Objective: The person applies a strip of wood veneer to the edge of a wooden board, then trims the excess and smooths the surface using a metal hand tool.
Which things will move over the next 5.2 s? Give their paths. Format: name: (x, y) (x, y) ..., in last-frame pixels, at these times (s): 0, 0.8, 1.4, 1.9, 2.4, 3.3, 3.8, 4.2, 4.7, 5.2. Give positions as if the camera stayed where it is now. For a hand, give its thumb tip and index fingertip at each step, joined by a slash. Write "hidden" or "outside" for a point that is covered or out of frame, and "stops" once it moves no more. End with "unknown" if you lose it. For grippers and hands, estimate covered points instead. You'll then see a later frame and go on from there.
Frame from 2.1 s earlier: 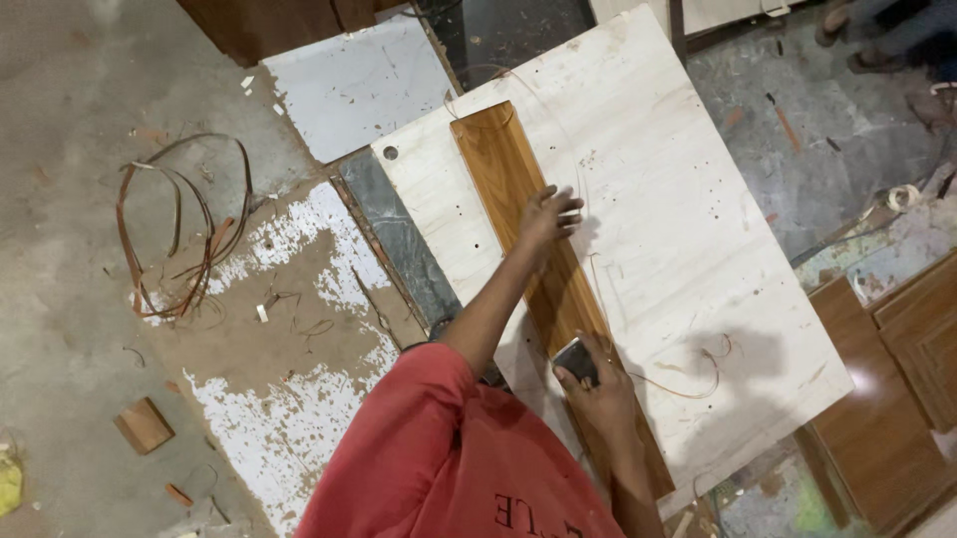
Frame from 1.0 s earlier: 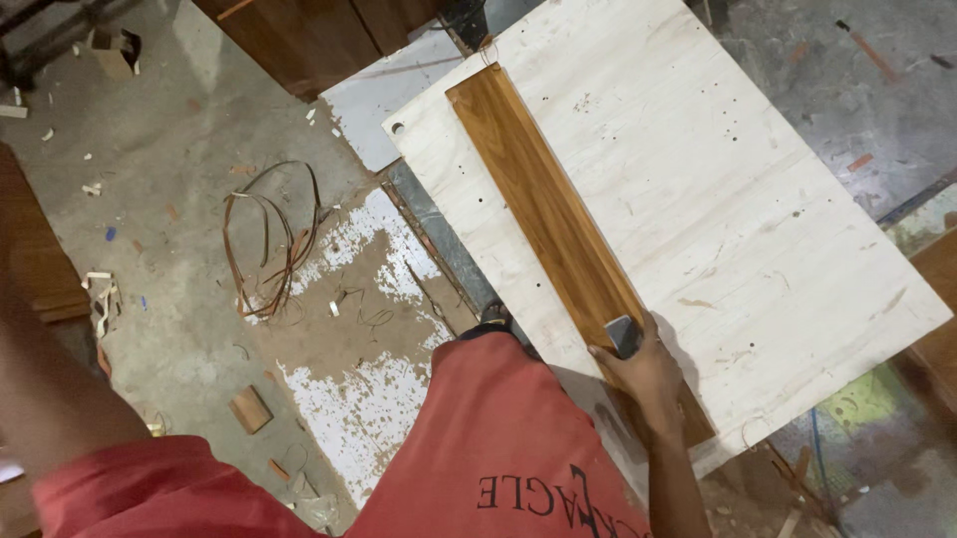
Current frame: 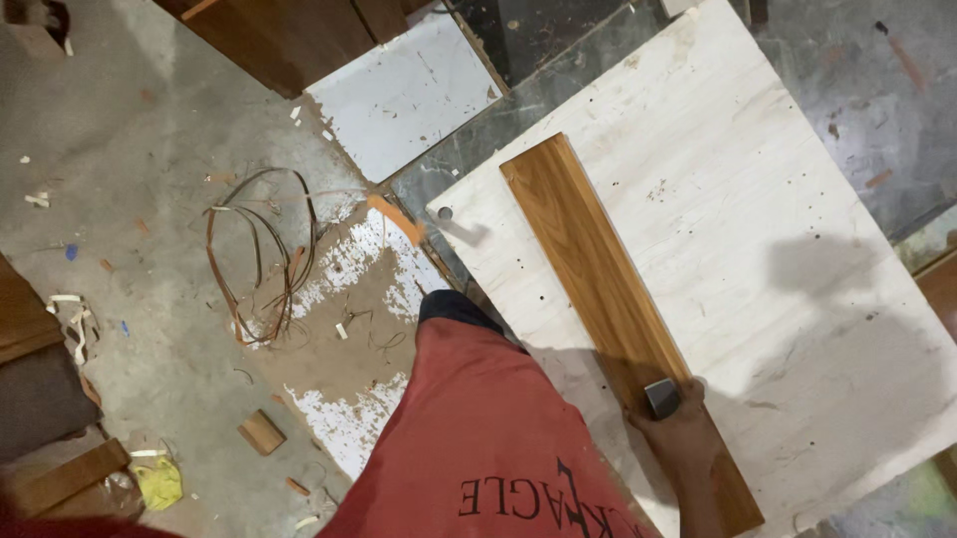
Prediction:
long wood-grain board: (628, 332) (663, 262) (768, 403) (656, 393) (675, 419) (709, 459) (723, 466) (720, 445) (695, 384) (687, 354)
metal blade tool with red end: (665, 402) (665, 376) outside (613, 507) (631, 520) outside outside outside (703, 537) outside
left hand: (99, 202)/(20, 191) (692, 171)/(635, 107) (720, 482)/outside (654, 491)/(710, 489) (698, 524)/(717, 510) (712, 524)/(720, 514) (720, 529)/(727, 518) (727, 527)/(731, 519) (728, 516)/(732, 508) (731, 494)/(730, 486)
right hand: (626, 413)/(692, 382) (628, 360)/(719, 356) outside (627, 496)/(629, 529) (644, 509)/outside (640, 523)/outside (648, 534)/(666, 524) (674, 524)/(704, 518) (693, 521)/(727, 518) (705, 531)/(728, 502)

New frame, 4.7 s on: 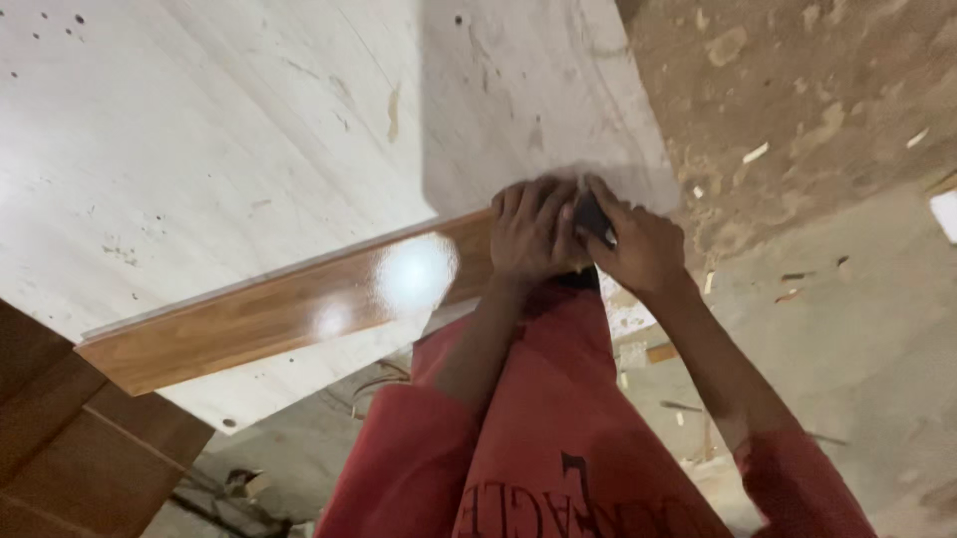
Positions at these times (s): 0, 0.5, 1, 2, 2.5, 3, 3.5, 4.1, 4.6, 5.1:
long wood-grain board: (332, 296) (293, 301) (281, 315) (293, 331) (324, 310) (333, 296) (355, 257) (273, 380) (371, 176) (457, 140)
metal blade tool with red end: (606, 227) (635, 206) (631, 163) (442, 226) (504, 224) (305, 272) (686, 35) (849, 136) (796, 200) (680, 292)
left hand: (567, 210)/(568, 185) (535, 200)/(533, 184) (521, 202)/(505, 175) (474, 322)/(460, 317) (549, 301)/(542, 302) (515, 299)/(505, 319) (555, 232)/(551, 254) (524, 338)/(466, 364) (575, 294)/(525, 278) (523, 210)/(461, 208)
right hand: (581, 235)/(596, 175) (594, 228)/(571, 172) (594, 220)/(551, 193) (430, 275)/(382, 244) (490, 258)/(439, 226) (314, 304)/(271, 279) (654, 86)/outside (794, 115)/(836, 76) (743, 181)/(764, 145) (650, 304)/(656, 247)

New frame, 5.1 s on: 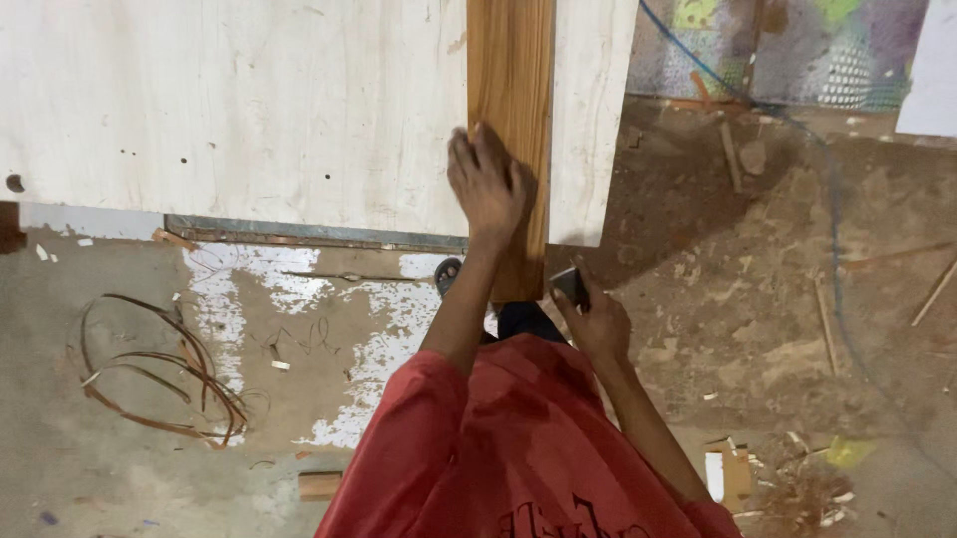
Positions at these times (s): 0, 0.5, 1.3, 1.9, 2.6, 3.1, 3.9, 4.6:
long wood-grain board: (510, 67) (509, 42) outside (501, 23) outside outside outside (491, 11)
metal blade tool with red end: (579, 299) (548, 167) outside outside outside outside outside outside
left hand: (511, 159)/(473, 123) (491, 135)/(473, 103) (550, 142)/(486, 96) (551, 156)/(486, 116) outside outside outside outside
right hand: (554, 295)/(578, 258) (523, 152)/(554, 122) outside outside outside outside outside outside

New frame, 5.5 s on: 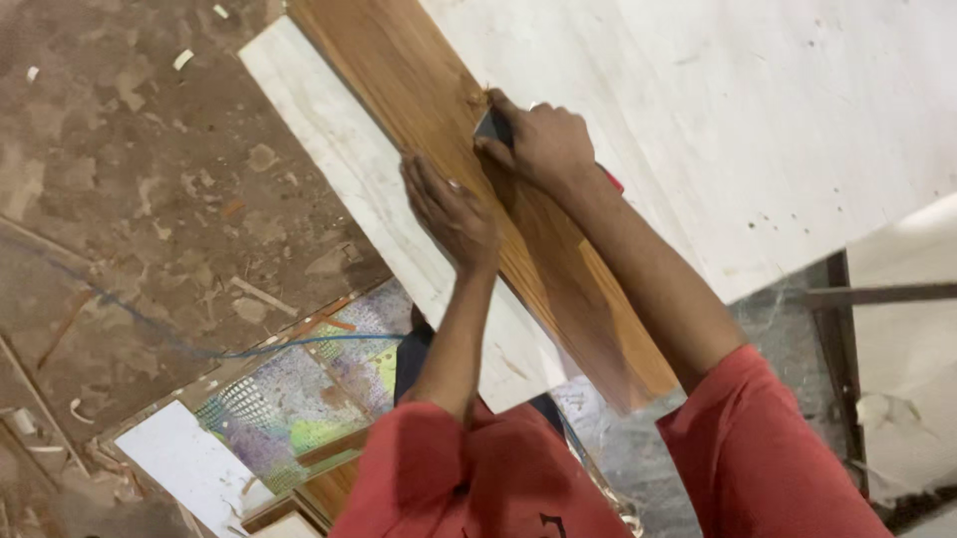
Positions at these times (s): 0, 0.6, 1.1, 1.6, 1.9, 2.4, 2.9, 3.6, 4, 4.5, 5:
long wood-grain board: (467, 172) (456, 138) (444, 133) (453, 127) (442, 116) (481, 144) (481, 197) (454, 183) (446, 160) (436, 149) (423, 135)
metal blade tool with red end: (535, 149) (572, 191) outside outside outside (346, 35) (121, 19) outside outside outside outside
left hand: (451, 177)/(415, 155) (348, 24)/outside (339, 1)/outside (339, 10)/outside outside outside outside outside/(234, 36) (261, 2)/(250, 20) (272, 20)/(251, 22) (266, 17)/(250, 20)
right hand: (484, 147)/(497, 90) (522, 196)/(533, 140) outside outside outside (334, 5)/(409, 33) (170, 25)/(183, 87) outside outside outside outside

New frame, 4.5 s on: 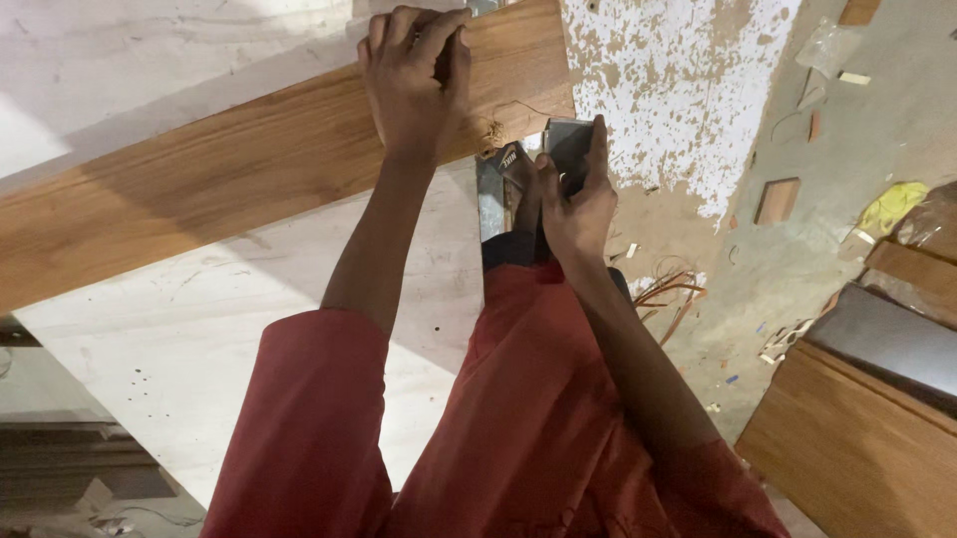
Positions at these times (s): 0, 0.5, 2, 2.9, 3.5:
long wood-grain board: (254, 161) (276, 153) (215, 162) (262, 174) (232, 248)
metal blade tool with red end: (568, 172) (572, 171) (588, 8) outside (602, 104)
left hand: (459, 41)/(463, 16) (464, 36)/(466, 16) (455, 18)/outside (610, 257)/(618, 247) (510, 191)/(497, 197)
right hand: (542, 159)/(604, 118) (541, 158)/(593, 107) (550, 41)/outside (340, 45)/outside (577, 161)/(569, 128)

